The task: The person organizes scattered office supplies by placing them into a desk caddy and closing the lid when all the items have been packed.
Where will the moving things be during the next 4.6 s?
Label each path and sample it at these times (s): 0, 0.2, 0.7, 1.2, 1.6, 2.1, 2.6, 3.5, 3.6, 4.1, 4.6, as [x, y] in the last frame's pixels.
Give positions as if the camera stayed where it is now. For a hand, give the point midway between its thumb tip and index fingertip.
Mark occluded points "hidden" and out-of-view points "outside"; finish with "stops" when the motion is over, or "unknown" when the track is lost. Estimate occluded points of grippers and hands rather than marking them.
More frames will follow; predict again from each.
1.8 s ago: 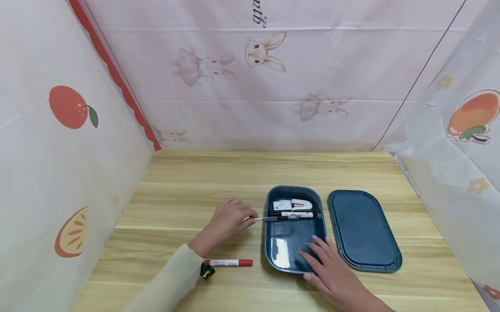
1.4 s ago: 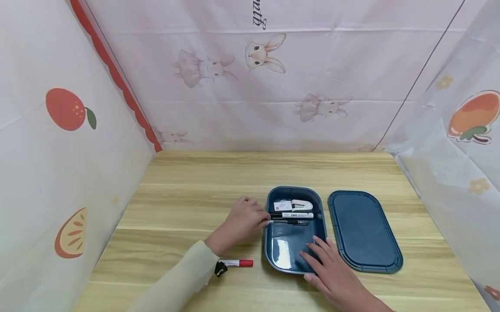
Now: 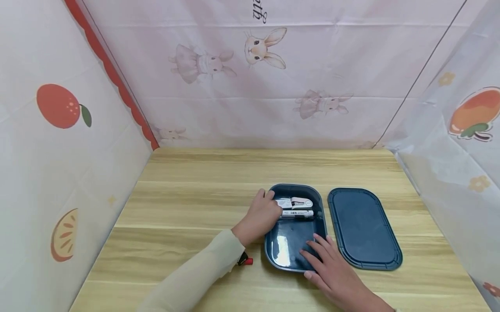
thin black pen: [293, 220] [293, 221] [293, 230] stops
red-capped white marker: [247, 262] [247, 262] [247, 262] [247, 262] [247, 262] [247, 262] [247, 262] [247, 262] [247, 262] [247, 262] [219, 259]
left hand: [274, 216] [276, 216] [280, 214] [291, 209] [292, 207] [276, 212] [255, 218] [231, 242] [229, 245] [220, 254] [212, 259]

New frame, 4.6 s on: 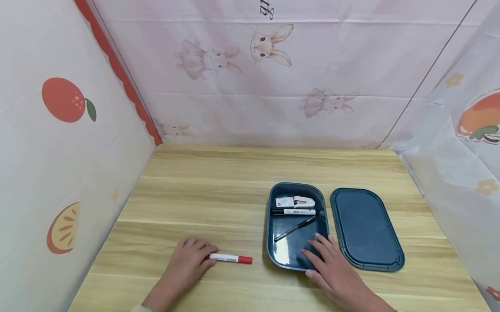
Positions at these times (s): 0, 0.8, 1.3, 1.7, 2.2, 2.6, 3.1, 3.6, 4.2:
red-capped white marker: [227, 257] [233, 242] [269, 221] [284, 220] [292, 215] [296, 217] stops
left hand: [214, 256] [221, 245] [254, 222] [269, 220] [277, 215] [282, 218] [280, 220] [282, 220] [300, 214]

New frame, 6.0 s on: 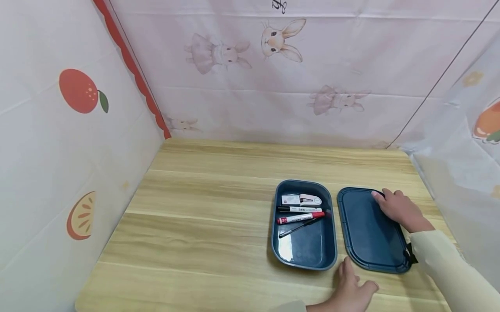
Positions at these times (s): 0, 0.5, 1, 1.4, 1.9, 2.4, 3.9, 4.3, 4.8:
dark blue plastic lid: [373, 230] [373, 230] [375, 233] [379, 229] [370, 221] [349, 218] [308, 226] [308, 213] [308, 212]
right hand: [376, 191] [372, 193] [378, 193] [387, 191] [385, 184] [364, 181] [329, 184] [337, 178] [340, 179]

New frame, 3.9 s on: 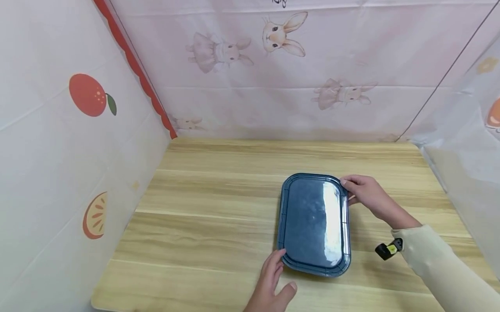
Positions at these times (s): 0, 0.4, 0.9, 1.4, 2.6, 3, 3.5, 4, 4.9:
dark blue plastic lid: [314, 224] [313, 210] [313, 209] [311, 202] [312, 188] [313, 196] [323, 203] [314, 215] [312, 218]
left hand: [288, 261] [305, 252] [333, 256] [324, 243] [272, 196] [268, 204] [285, 227] [282, 242] [280, 244]
right hand: [336, 180] [343, 174] [346, 175] [348, 173] [348, 171] [350, 171] [344, 159] [327, 174] [322, 179]

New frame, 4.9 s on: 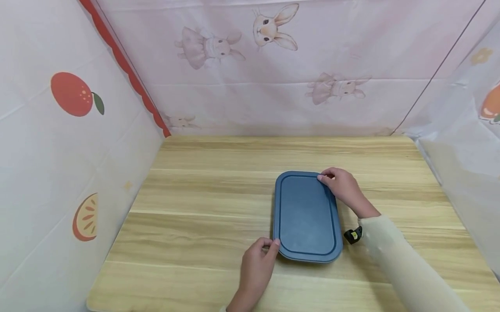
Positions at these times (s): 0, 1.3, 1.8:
left hand: [275, 241] [281, 190] unknown
right hand: [316, 176] [313, 187] unknown

